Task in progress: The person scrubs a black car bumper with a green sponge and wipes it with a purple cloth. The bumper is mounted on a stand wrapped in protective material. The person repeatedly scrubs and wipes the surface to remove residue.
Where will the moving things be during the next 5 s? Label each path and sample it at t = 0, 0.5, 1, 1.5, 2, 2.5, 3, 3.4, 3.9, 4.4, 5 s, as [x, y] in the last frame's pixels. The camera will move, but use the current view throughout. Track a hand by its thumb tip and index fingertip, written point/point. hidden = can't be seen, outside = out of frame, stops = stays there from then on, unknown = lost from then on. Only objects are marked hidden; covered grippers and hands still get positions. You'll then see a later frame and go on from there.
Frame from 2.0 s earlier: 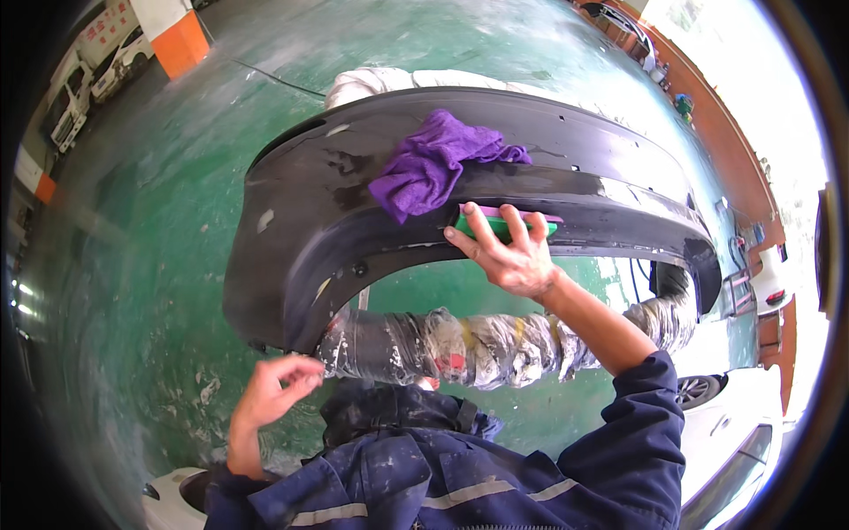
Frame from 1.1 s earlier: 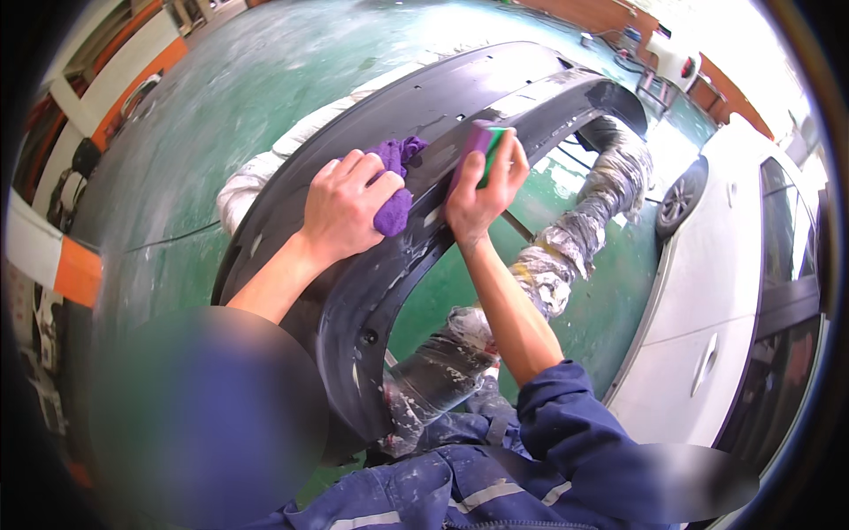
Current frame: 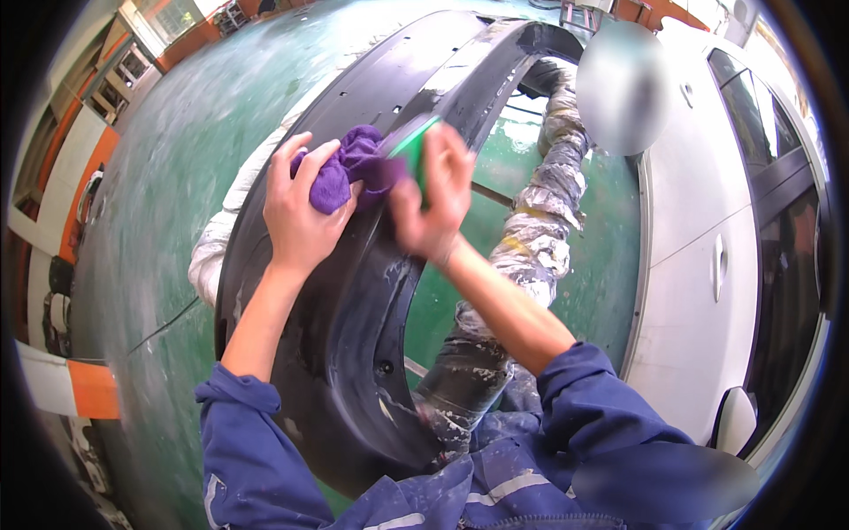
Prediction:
purple cloth: [345, 170] [356, 149] [360, 178] [366, 171] [373, 178] [373, 175] stops
green sponge block: [415, 150] [369, 200] [427, 156] [429, 242] [442, 209] [441, 216] [433, 231] [441, 213] [442, 220] [428, 244] [430, 235]
purple sandpaper sheet: [393, 162] [346, 207] [404, 150] [390, 269] [408, 227] [409, 238] [397, 260] [409, 237] [406, 246] [393, 274] [395, 266]
left hand: [351, 186]/[337, 143] [360, 201]/[354, 165] [373, 210]/[367, 158] [369, 197]/[359, 185] [377, 199]/[369, 186] [380, 203]/[389, 174] [381, 204]/[389, 173] [381, 199]/[396, 167] [380, 200]/[389, 176] stops
right hand: [394, 181]/[430, 129] [366, 232]/[390, 164] [405, 170]/[456, 132] [402, 240]/[439, 215] [428, 194]/[458, 179] [424, 199]/[452, 182] [405, 224]/[436, 199] [423, 203]/[453, 184] [418, 210]/[446, 190] [404, 241]/[431, 215] [402, 233]/[433, 206]

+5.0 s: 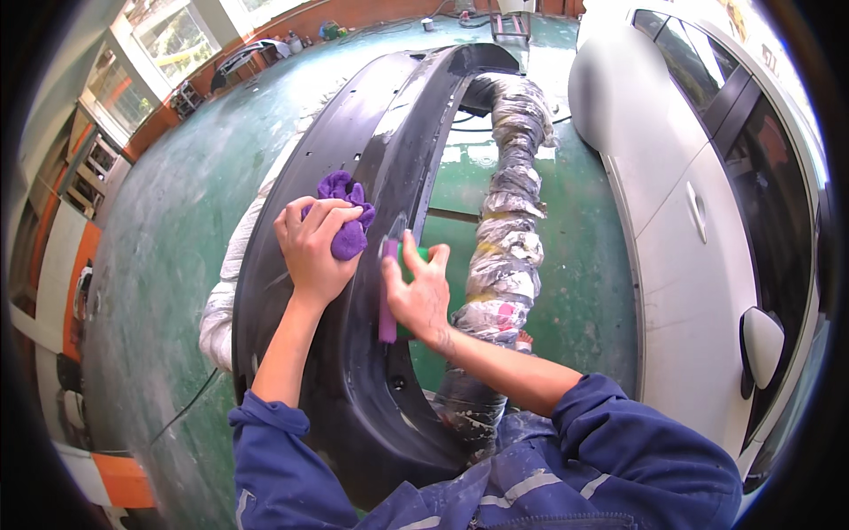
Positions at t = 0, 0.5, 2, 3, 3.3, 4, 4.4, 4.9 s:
purple cloth: [346, 212] [346, 216] [328, 206] [331, 205] [341, 205] [361, 214] stops
green sponge block: [411, 260] [410, 275] [353, 223] [362, 213] [371, 205] [416, 245] [411, 261] [417, 245]
purple sandpaper sheet: [387, 294] [388, 313] [339, 231] [348, 222] [357, 215] [388, 273] [381, 294] [386, 275]
left hand: [355, 234]/[358, 211] [356, 239]/[360, 217] [334, 249]/[319, 187] [335, 233]/[326, 183] [352, 243]/[343, 185] [372, 234]/[360, 219] stops
right hand: [386, 263]/[408, 234] [385, 284]/[406, 250] [352, 255]/[358, 203] [361, 239]/[368, 183] [366, 226]/[383, 172] [391, 244]/[411, 220] [384, 262]/[400, 234] [395, 241]/[411, 219]

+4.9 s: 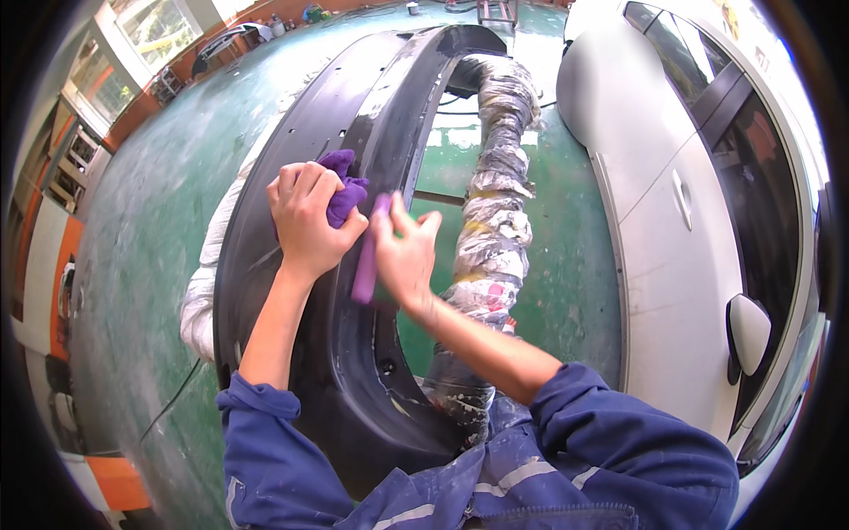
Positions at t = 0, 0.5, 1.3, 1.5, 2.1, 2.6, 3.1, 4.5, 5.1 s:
purple cloth: [344, 188] [343, 183] [330, 182] [306, 176] [310, 165] [327, 180] [318, 172] [314, 157] [321, 161]
green sponge block: [401, 223] [408, 206] [400, 196] [363, 180] [330, 203] [382, 137] [351, 163] [336, 196] [355, 174]
purple sandpaper sheet: [369, 254] [375, 236] [372, 230] [343, 174] [314, 209] [367, 138] [336, 170] [318, 201] [339, 179]
left hand: [352, 212]/[337, 195] [350, 204]/[337, 184] [337, 196]/[323, 165] [308, 183]/[288, 156] [308, 187]/[295, 157] [306, 176]/[304, 154] [310, 178]/[306, 154] [302, 167]/[299, 148] [319, 178]/[319, 158]
right hand: [378, 219]/[395, 196] [379, 203]/[398, 182] [374, 195]/[392, 167] [347, 194]/[377, 142] [326, 228]/[342, 163] [370, 158]/[389, 111] [345, 191]/[366, 129] [330, 218]/[347, 151] [351, 183]/[377, 131]

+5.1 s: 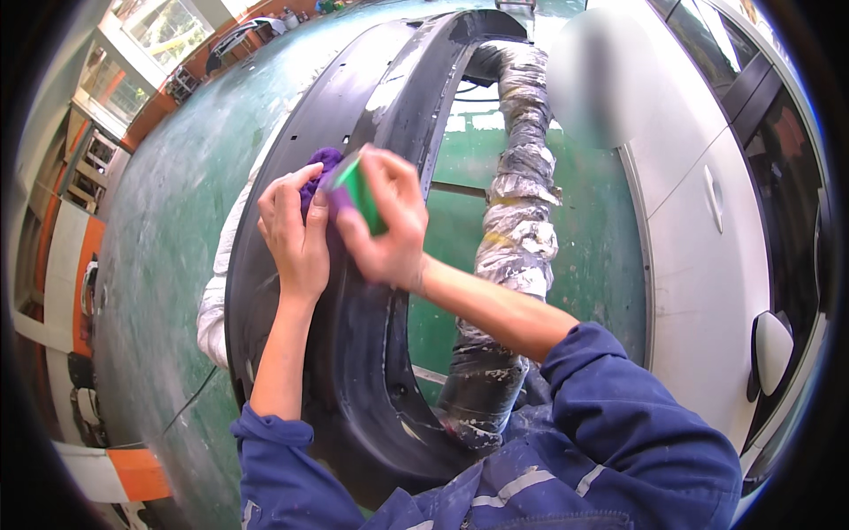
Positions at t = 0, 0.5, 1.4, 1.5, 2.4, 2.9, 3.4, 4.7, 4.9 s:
purple cloth: [320, 175] [338, 193] [342, 188] [342, 188] [338, 190] [343, 187] [318, 205] [330, 197] [318, 165]
green sponge block: [356, 189] [397, 284] [406, 242] [406, 255] [399, 263] [417, 212] [363, 153] [380, 127] [339, 180]
purple sandpaper sheet: [338, 196] [368, 316] [374, 280] [373, 293] [375, 303] [386, 247] [343, 174] [356, 160] [321, 213]
left hand: [318, 194]/[318, 171] [320, 190]/[326, 170] [332, 189]/[337, 169] [332, 190]/[336, 169] [327, 191]/[333, 170] [330, 190]/[336, 171] [278, 184]/[278, 157] [312, 183]/[315, 158] [312, 190]/[314, 163]
right hand: [352, 199]/[378, 140] [367, 298]/[395, 248] [379, 256]/[405, 213] [375, 273]/[399, 227] [371, 287]/[391, 237] [388, 224]/[415, 185] [357, 210]/[350, 147] [361, 175]/[365, 113] [340, 238]/[328, 175]

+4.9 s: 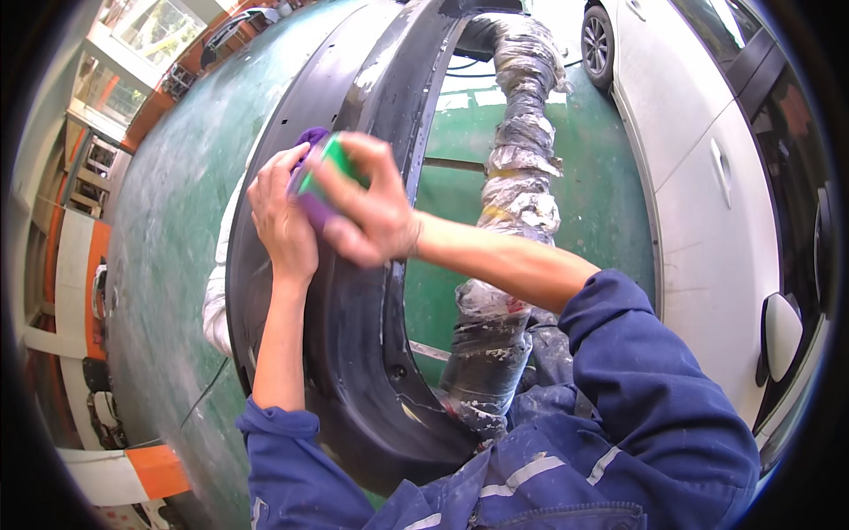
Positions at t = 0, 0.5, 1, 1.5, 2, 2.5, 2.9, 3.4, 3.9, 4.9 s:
purple cloth: [308, 148] [308, 176] [308, 176] [334, 305] [337, 165] [388, 430] [357, 406] [363, 401] [363, 386] [348, 399]
green sponge block: [328, 162] [353, 128] [386, 127] hidden hidden hidden [486, 387] [415, 221] [366, 111] [310, 154]
purple sandpaper sheet: [310, 196] [329, 152] [365, 148] [536, 233] [530, 216] [530, 260] [472, 407] [517, 286] [320, 117] [428, 425]
left hand: [302, 174]/[304, 147] [319, 174]/[290, 148] [321, 174]/[278, 152] [388, 324]/[388, 322] [394, 189]/[390, 173] [434, 456]/[411, 448] [389, 430]/[351, 390] [386, 420]/[348, 385] [399, 406]/[347, 377] [347, 395]/[321, 387]
right hand: [333, 220]/[314, 158] [339, 188]/[339, 125] [363, 142]/[392, 89] [529, 215]/[535, 175] [525, 201]/[510, 159] [525, 240]/[493, 231] [499, 406]/[450, 363] [526, 322]/[471, 270] [306, 102]/[295, 90] [442, 457]/[416, 410]

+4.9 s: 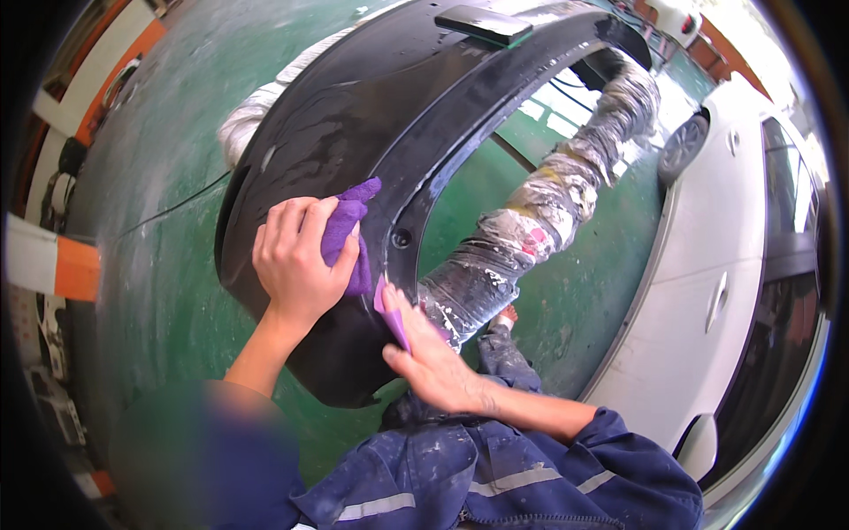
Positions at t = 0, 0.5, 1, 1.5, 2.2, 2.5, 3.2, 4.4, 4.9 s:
purple cloth: [348, 232] [337, 234] [325, 236] [317, 236] [321, 240] [319, 235] [330, 244] [321, 242] [328, 233]
purple sandpaper sheet: [391, 313] [376, 278] [371, 287] [365, 285] [368, 286] [369, 275] [370, 257] [372, 301] [371, 273]
left hand: [349, 228]/[332, 205] [341, 232]/[325, 203] [327, 238]/[315, 205] [321, 234]/[308, 201] [315, 243]/[305, 203] [315, 245]/[305, 205] [324, 258]/[322, 224] [311, 258]/[312, 215] [335, 250]/[316, 200]
right hand: [385, 353]/[388, 292] [365, 317]/[370, 254] [365, 342]/[370, 267] [360, 342]/[371, 271] [358, 352]/[377, 272] [370, 338]/[380, 258] [357, 324]/[373, 242] [381, 371]/[381, 281] [377, 342]/[378, 264]

